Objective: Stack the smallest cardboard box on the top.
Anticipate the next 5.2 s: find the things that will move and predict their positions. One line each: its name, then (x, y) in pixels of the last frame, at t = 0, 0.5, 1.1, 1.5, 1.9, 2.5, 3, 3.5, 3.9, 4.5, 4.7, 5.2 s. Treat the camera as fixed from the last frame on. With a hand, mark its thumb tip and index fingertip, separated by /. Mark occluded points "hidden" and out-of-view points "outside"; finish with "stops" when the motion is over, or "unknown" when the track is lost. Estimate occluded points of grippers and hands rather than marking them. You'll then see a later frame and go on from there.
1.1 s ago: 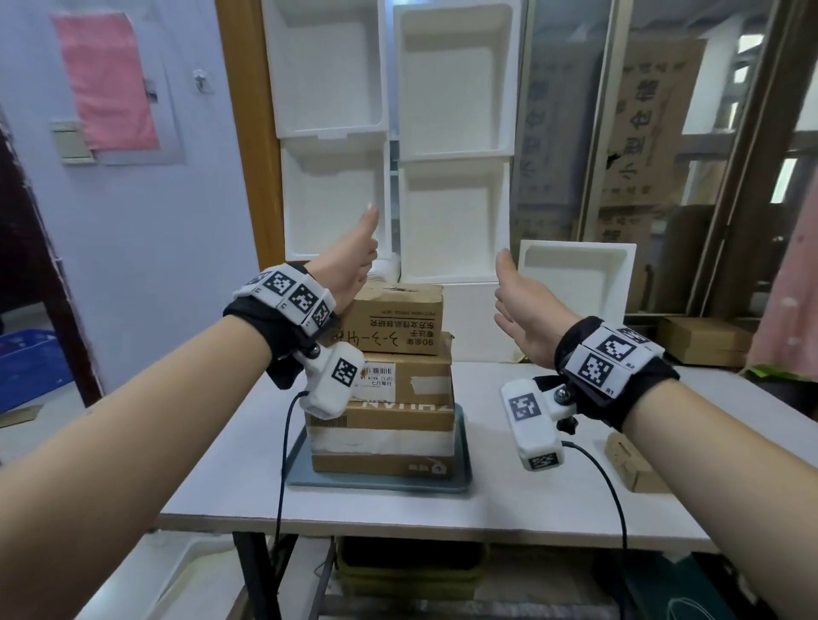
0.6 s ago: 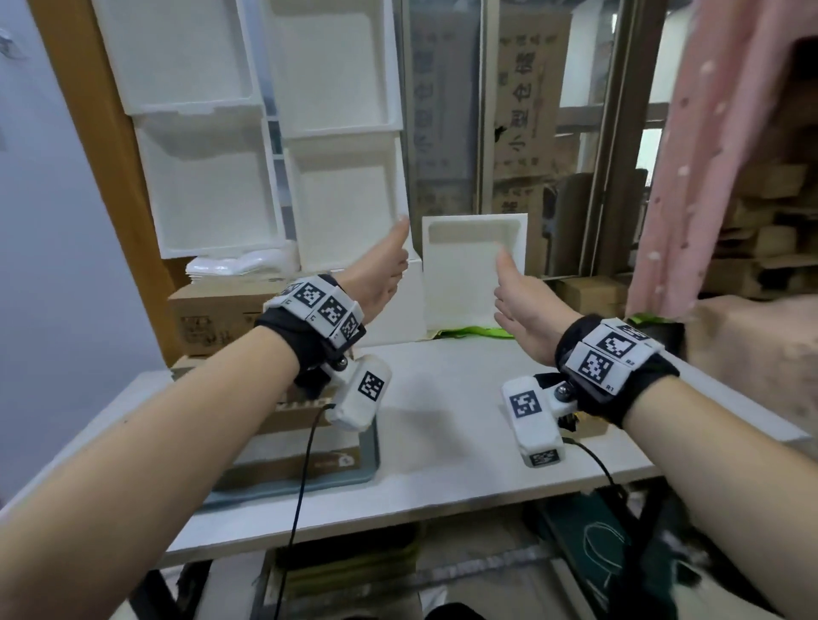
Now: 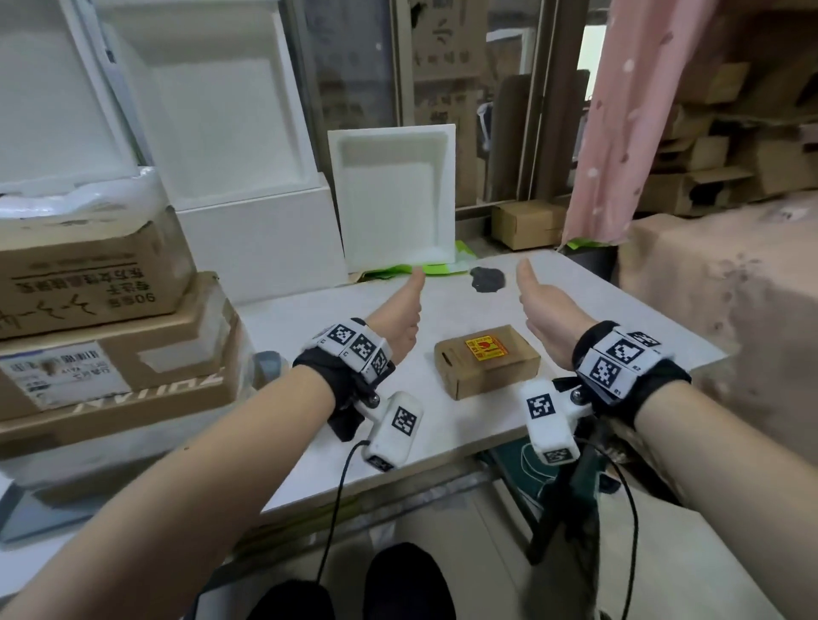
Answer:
small cardboard box with yellow sticker: (486, 360) (482, 357) (390, 265) (265, 142) (5, 132) outside (25, 205) (47, 204) (77, 199) stops
left hand: (421, 265)/(410, 302) (444, 309)/(449, 333) (345, 201)/(377, 241) (201, 71)/(269, 133) outside outside outside outside outside outside outside outside/(24, 451)
right hand: (521, 254)/(520, 291) (517, 304)/(525, 333) (461, 206)/(450, 246) (374, 62)/(378, 133) (92, 51)/(141, 125) (13, 118)/(106, 164) (12, 121)/(109, 177) (13, 128)/(103, 177) (70, 136)/(141, 185) (249, 268)/(277, 304) (260, 302)/(289, 335) (269, 344)/(275, 383)

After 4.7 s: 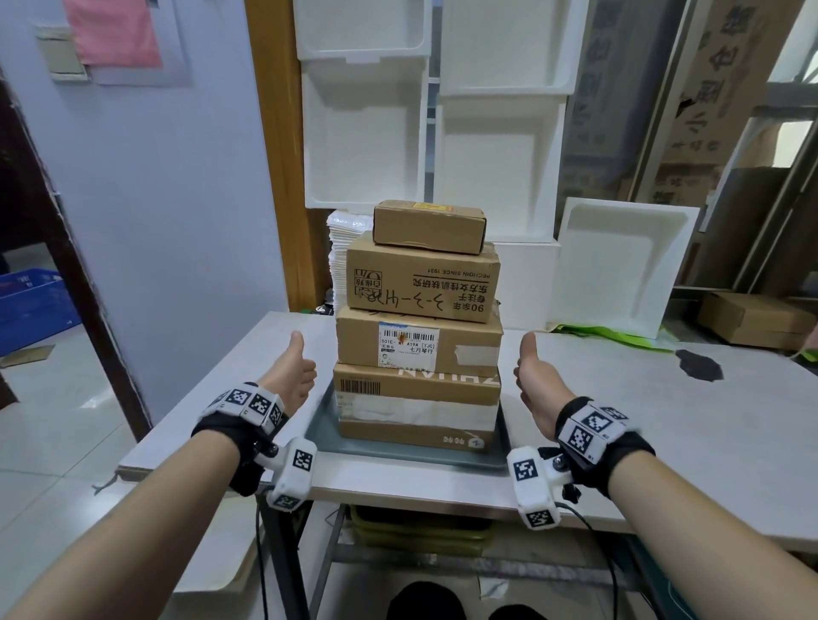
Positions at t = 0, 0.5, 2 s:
small cardboard box with yellow sticker: (429, 226) (429, 226) (504, 227)
blue-grey tray with three stacked cardboard boxes: (418, 360) (418, 360) (492, 350)
left hand: (297, 331)/(310, 369) (306, 349)/(317, 388) (387, 345)/(386, 379)
right hand: (528, 330)/(520, 363) (512, 366)/(493, 400) (573, 359)/(545, 392)

